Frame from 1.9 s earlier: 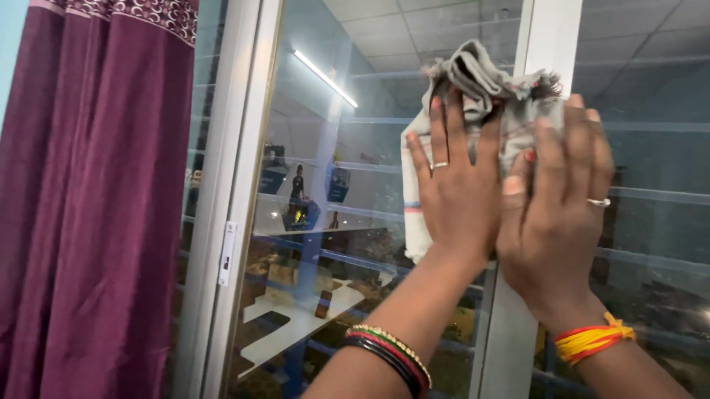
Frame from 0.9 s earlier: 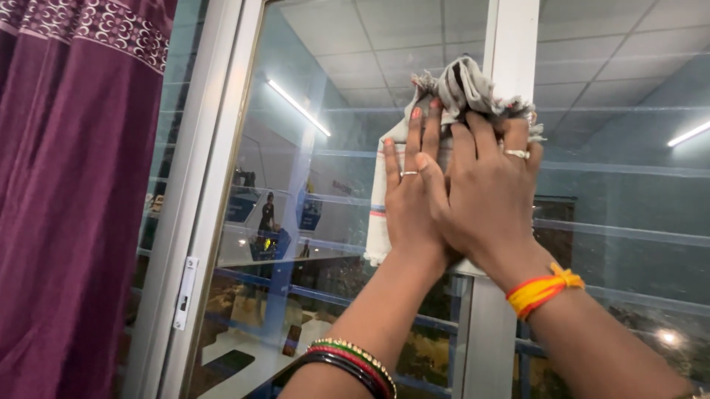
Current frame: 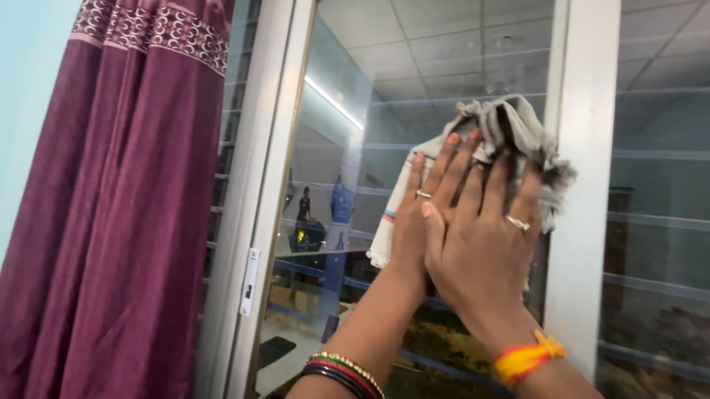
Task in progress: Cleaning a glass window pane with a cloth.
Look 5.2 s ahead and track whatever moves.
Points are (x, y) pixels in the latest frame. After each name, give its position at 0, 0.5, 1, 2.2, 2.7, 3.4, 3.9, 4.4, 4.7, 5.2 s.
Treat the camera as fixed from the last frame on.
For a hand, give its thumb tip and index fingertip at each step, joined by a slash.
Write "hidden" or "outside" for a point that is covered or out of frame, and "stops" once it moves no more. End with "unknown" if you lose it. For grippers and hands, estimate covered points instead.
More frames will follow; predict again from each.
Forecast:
grey-white striped cloth: (475, 183) (324, 197) (321, 239) (290, 280) (320, 292) (429, 359) (375, 340) (316, 178) (317, 121) (348, 114)
left hand: (475, 201)/(485, 152) (353, 238)/(337, 199) (338, 261)/(313, 228) (311, 298)/(288, 261) (350, 324)/(333, 300) (428, 381)/(437, 352) (388, 357)/(382, 315) (337, 201)/(321, 158) (332, 154)/(309, 108) (377, 141)/(354, 77)
right hand: (428, 205)/(481, 153) (277, 230)/(297, 173) (300, 274)/(319, 231) (234, 335)/(261, 273) (291, 335)/(315, 306) outside/(411, 377) (337, 388)/(366, 351) (274, 209)/(300, 171) (275, 157)/(297, 120) (308, 121)/(340, 86)

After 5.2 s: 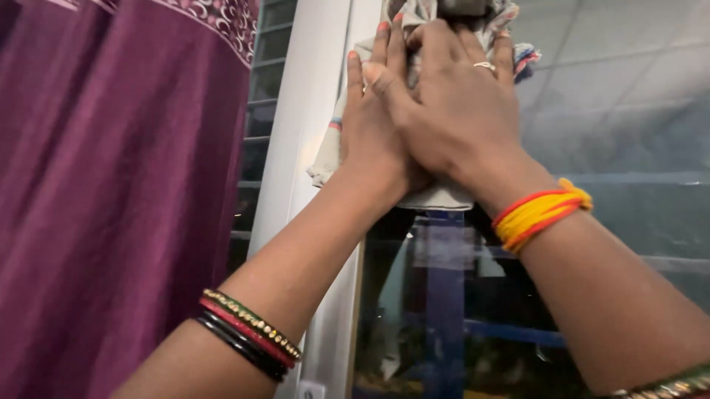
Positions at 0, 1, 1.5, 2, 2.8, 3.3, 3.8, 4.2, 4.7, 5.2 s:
grey-white striped cloth: (422, 78) (434, 124) (510, 176) (430, 176) (676, 202) (551, 201) (556, 202) (575, 216) (463, 275) (468, 295)
left hand: (449, 122)/(431, 32) (463, 151)/(450, 95) (534, 203)/(529, 138) (418, 268)/(414, 198) (397, 225)/(382, 173) (397, 225)/(383, 181) (389, 217)/(387, 175) (373, 216)/(382, 173) (401, 220)/(366, 162) (411, 232)/(368, 166)
right hand: (375, 75)/(417, 37) (420, 150)/(447, 116) (465, 190)/(501, 134) (382, 183)/(414, 141) (601, 185)/(661, 121) (478, 183)/(541, 119) (510, 212)/(550, 147) (530, 232)/(560, 176) (418, 272)/(421, 222) (442, 299)/(429, 255)

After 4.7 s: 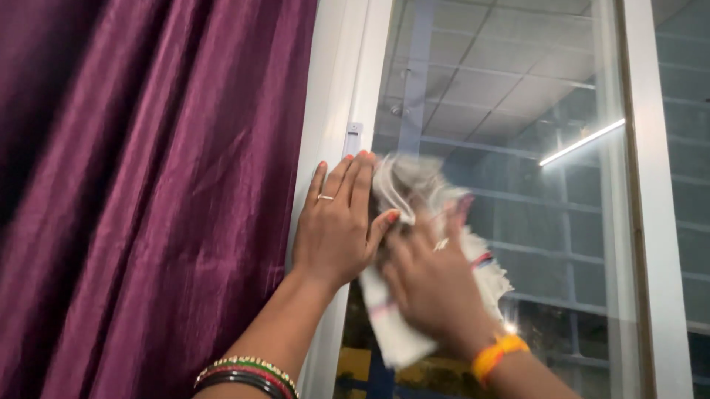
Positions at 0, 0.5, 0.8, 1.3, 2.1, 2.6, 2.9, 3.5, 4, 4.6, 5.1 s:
grey-white striped cloth: (430, 255) (436, 269) (507, 207) (551, 237) (581, 276) (439, 236) (581, 260) (393, 237) (401, 223) (381, 248) (402, 257)
left hand: (393, 209)/(365, 158) (401, 219)/(366, 161) (401, 228)/(361, 167) (404, 234)/(373, 164) (394, 217)/(374, 163) (386, 216)/(367, 165) (382, 212)/(362, 160) (376, 208)/(356, 151) (338, 191)/(317, 155) (349, 200)/(321, 166) (340, 196)/(320, 176)
right hand: (393, 253)/(399, 213) (415, 274)/(405, 239) (469, 208)/(493, 163) (510, 220)/(549, 185) (542, 270)/(581, 230) (404, 251)/(417, 196) (547, 252)/(585, 207) (350, 259)/(368, 210) (356, 235)/(377, 187) (338, 267)/(352, 220) (362, 272)/(374, 219)

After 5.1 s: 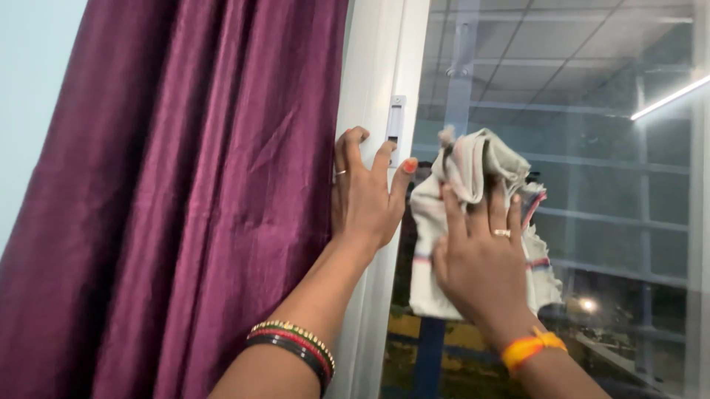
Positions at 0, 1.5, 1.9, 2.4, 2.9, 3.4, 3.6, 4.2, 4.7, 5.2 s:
grey-white striped cloth: (479, 222) hidden (493, 341) (445, 297) (539, 255) (615, 186) (596, 265) (586, 158) hidden hidden
left hand: (412, 164)/(390, 148) (409, 177)/(392, 145) (418, 184)/(389, 145) (410, 185)/(387, 149) (398, 179)/(386, 149) (403, 182)/(385, 150) (401, 181)/(386, 149) (367, 194)/(393, 148) stops

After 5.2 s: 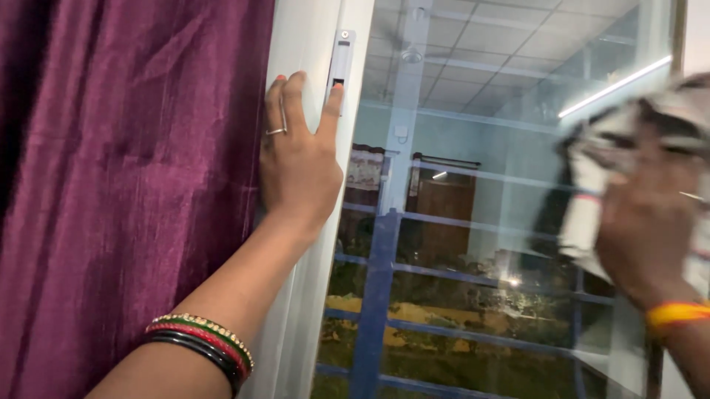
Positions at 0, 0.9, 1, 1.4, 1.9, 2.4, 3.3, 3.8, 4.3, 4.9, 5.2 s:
grey-white striped cloth: hidden (463, 114) (408, 165) (559, 195) (506, 190) (486, 185) (420, 131) (405, 162) (393, 248) (382, 321) (441, 206)
sliding glass window panel with white frame: (508, 111) (508, 111) (508, 111) (508, 111) (516, 111) (504, 87) (486, 111) stops
left hand: (303, 145)/(335, 89) (313, 144)/(336, 92) (320, 140)/(336, 92) (311, 147)/(344, 92) (359, 141)/(332, 89) (344, 132)/(298, 67) (325, 118)/(324, 70) (316, 132)/(322, 76) (308, 150)/(316, 94) (299, 159)/(313, 101) (294, 161)/(309, 101)

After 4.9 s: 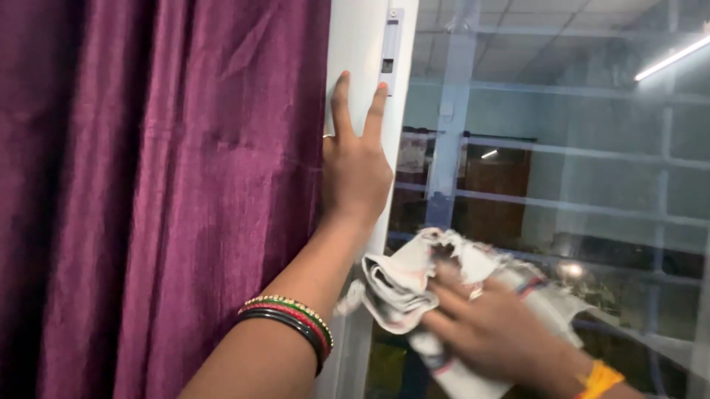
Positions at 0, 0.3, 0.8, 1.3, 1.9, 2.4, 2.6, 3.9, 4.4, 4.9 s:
grey-white striped cloth: (460, 305) (526, 185) (607, 184) (579, 112) (525, 233) (668, 162) (631, 217) outside outside outside
left hand: (368, 143)/(384, 82) (363, 145)/(380, 82) (364, 146)/(381, 87) (359, 145)/(383, 85) (363, 144)/(382, 83) (364, 153)/(386, 89) (366, 151)/(386, 88) (368, 156)/(397, 103) (385, 171)/(409, 129) (388, 173)/(411, 140)
right hand: (442, 318)/(435, 300) (484, 197)/(495, 188) (564, 178)/(592, 164) (516, 118)/(552, 108) (463, 244)/(466, 196) (615, 152)/(696, 92) (559, 206)/(642, 154) outside outside outside

